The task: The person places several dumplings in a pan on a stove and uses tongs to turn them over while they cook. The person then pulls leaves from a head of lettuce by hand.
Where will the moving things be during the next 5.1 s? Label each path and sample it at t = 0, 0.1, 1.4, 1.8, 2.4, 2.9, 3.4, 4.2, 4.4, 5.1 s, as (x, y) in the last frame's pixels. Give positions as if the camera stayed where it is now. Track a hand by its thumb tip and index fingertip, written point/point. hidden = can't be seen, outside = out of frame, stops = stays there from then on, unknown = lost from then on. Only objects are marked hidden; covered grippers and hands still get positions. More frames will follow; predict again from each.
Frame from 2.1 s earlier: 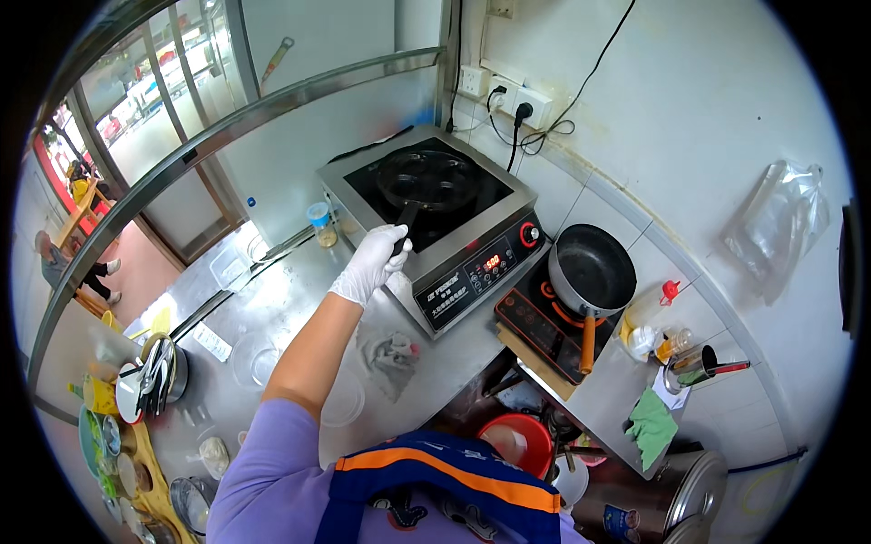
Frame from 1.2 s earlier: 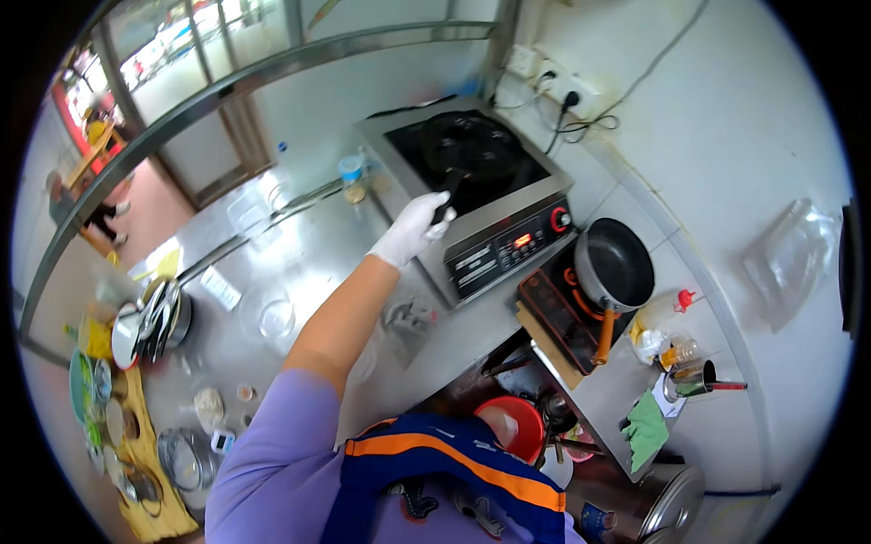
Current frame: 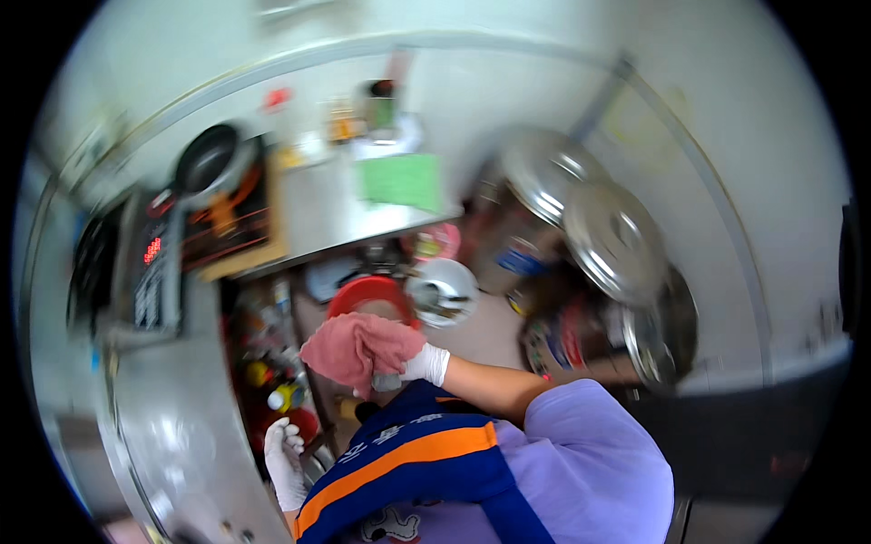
grey and pink cloth: (359, 350) (465, 354) (667, 403) (628, 402) (336, 289) (113, 216) (96, 226) (93, 221) (92, 220) (110, 200)
wire mesh strainer basket: hidden hidden (693, 340) (644, 327) (247, 182) (72, 228) (59, 246) (69, 254) (69, 251) (80, 227)
batch of dumplings: hidden hidden (689, 326) (638, 325) (229, 197) (72, 229) (59, 252) (69, 255) (70, 255) (82, 249)
left hand: (276, 427)/(285, 421) (311, 404)/(322, 400) (424, 405)/(431, 405) (323, 430)/(331, 428) (260, 465)/(267, 455) (210, 432)/(212, 421) (97, 341)/(103, 332) (82, 292)/(89, 292) (82, 292)/(89, 293) (86, 299)/(93, 299)
right hand: (367, 353)/(343, 343) (457, 349)/(433, 338) (665, 408)/(666, 404) (622, 402)/(621, 400) (332, 298)/(331, 277) (117, 219)/(119, 213) (97, 223)/(99, 227) (106, 221)/(105, 212) (105, 219)/(103, 211) (118, 200)/(117, 192)

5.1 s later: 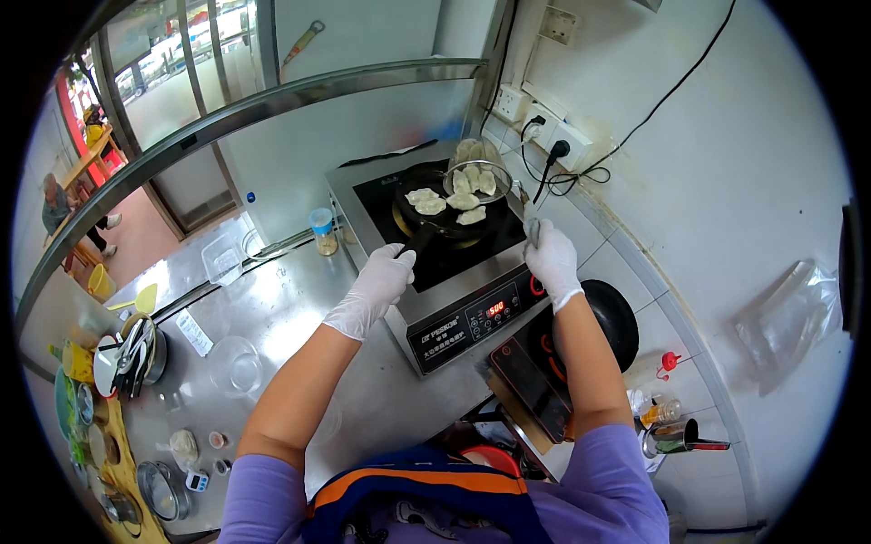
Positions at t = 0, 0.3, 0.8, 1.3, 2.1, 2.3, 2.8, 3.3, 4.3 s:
grey and pink cloth: (533, 233) (524, 215) (519, 187) (609, 334) outside outside (527, 533) outside outside
wire mesh strainer basket: (478, 177) (471, 162) (467, 133) (600, 207) (504, 528) (514, 520) (529, 485) outside hidden
left hand: (413, 252)/(415, 258) (415, 253)/(417, 257) (415, 255)/(417, 259) (398, 260)/(403, 265) (364, 306)/(378, 303) (353, 405)/(365, 401) (442, 541)/(444, 542) (366, 530)/(365, 531) (388, 510)/(385, 510)
right hand: (535, 241)/(542, 232) (524, 224)/(532, 214) (518, 196)/(527, 186) (622, 336)/(617, 319) outside outside (527, 525)/(523, 525) outside outside

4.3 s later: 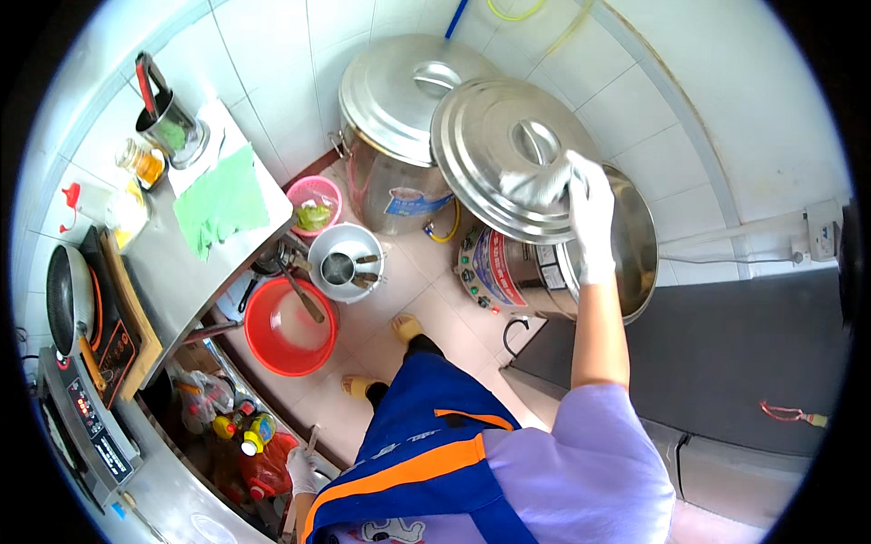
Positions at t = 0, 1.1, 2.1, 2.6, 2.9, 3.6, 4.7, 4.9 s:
grey and pink cloth: (539, 184) (617, 231) (197, 451) (165, 472) stops
large steel pot lid: (517, 156) (600, 234) hidden hidden hidden hidden hidden hidden
left hand: (305, 450)/(307, 451) (333, 396)/(334, 394) (270, 527)/(267, 520) outside/(269, 543) (251, 543)/(247, 537) outside/(228, 542) (236, 541)/(232, 535) (239, 539)/(236, 532)
right hand: (565, 180)/(561, 160) (621, 234)/(620, 218) (180, 464)/(174, 456) unknown

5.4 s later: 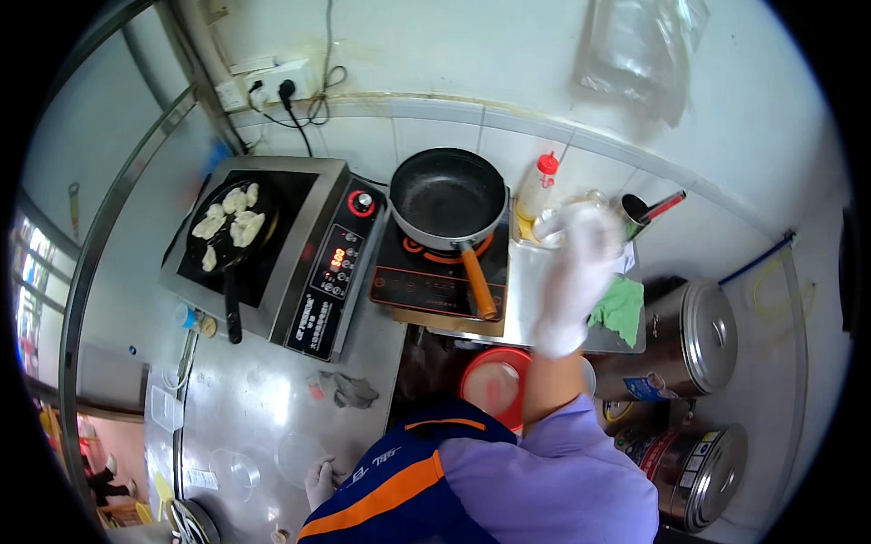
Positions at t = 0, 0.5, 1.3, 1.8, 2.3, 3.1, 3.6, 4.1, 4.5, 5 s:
batch of dumplings: (229, 220) (229, 220) (215, 232) (231, 224) (223, 229) (213, 236) (211, 237) (216, 235) stops
metal tongs with red grips: (656, 211) (672, 221) (252, 142) (241, 136) (246, 140) (232, 168) (240, 154) (249, 146) (246, 145) (254, 128)
left hand: (326, 464)/(331, 457) (344, 448)/(351, 447) (350, 504)/(352, 506) (342, 504)/(347, 506) stops
right hand: (568, 217)/(556, 221) (667, 210)/(674, 207) (237, 120)/(247, 115) (215, 129)/(231, 117) (227, 114)/(239, 115) (207, 146)/(220, 144) (215, 139)/(229, 132) (226, 124)/(241, 120) (220, 135)/(234, 126) (226, 115)/(244, 110)

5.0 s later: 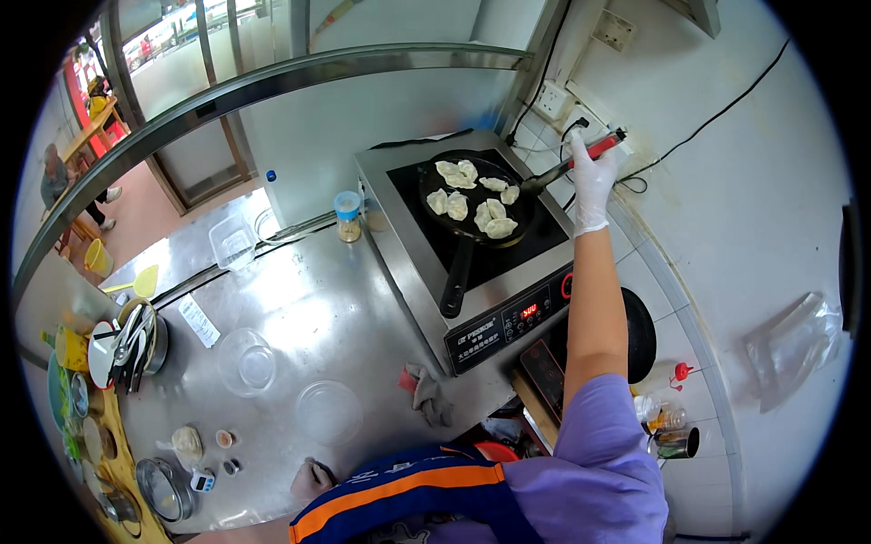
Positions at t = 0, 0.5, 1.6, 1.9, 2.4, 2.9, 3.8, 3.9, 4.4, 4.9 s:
metal tongs with red grips: (572, 162) (563, 156) (552, 171) (558, 164) (578, 167) (563, 166) (564, 168) (565, 170) (568, 168) (561, 176)
right hand: (573, 134)/(584, 145) (566, 130)/(575, 140) (542, 152)/(555, 155) (551, 145)/(564, 144) (582, 148)/(587, 154) (556, 148)/(566, 150) (557, 147)/(570, 150) (558, 148)/(571, 150) (564, 142)/(579, 149) (566, 148)/(576, 154)

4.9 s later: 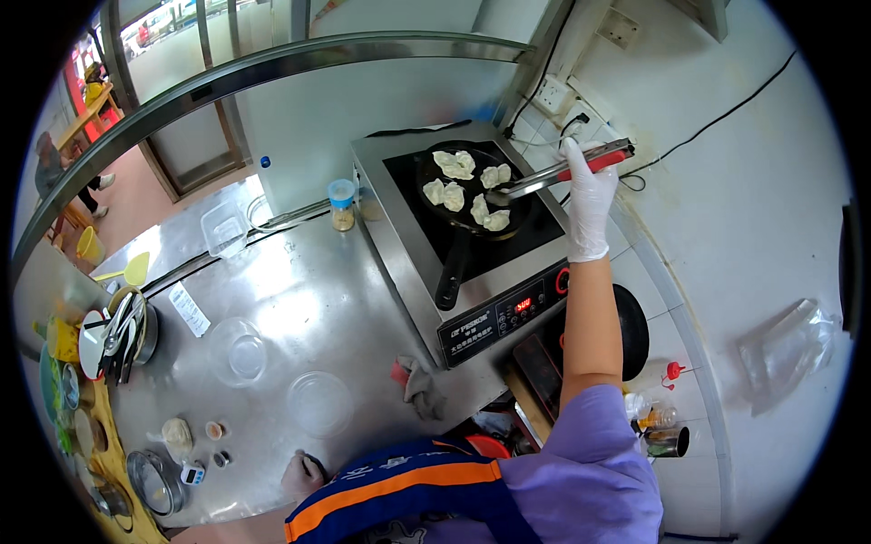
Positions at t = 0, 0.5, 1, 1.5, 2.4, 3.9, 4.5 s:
metal tongs with red grips: (562, 170) (556, 168) (563, 169) (583, 192) (627, 347) (540, 321) (550, 326)
left hand: (306, 458)/(303, 456) (306, 458)/(304, 458) (306, 457)/(303, 457) (306, 456)/(304, 457) (302, 448)/(302, 452) (321, 401)/(333, 392) (354, 400)/(364, 391)
right hand: (569, 143)/(578, 149) (561, 138)/(575, 147) (577, 141)/(586, 150) (601, 167)/(605, 174) (688, 359)/(677, 354) (563, 275)/(569, 273) (577, 279)/(579, 277)

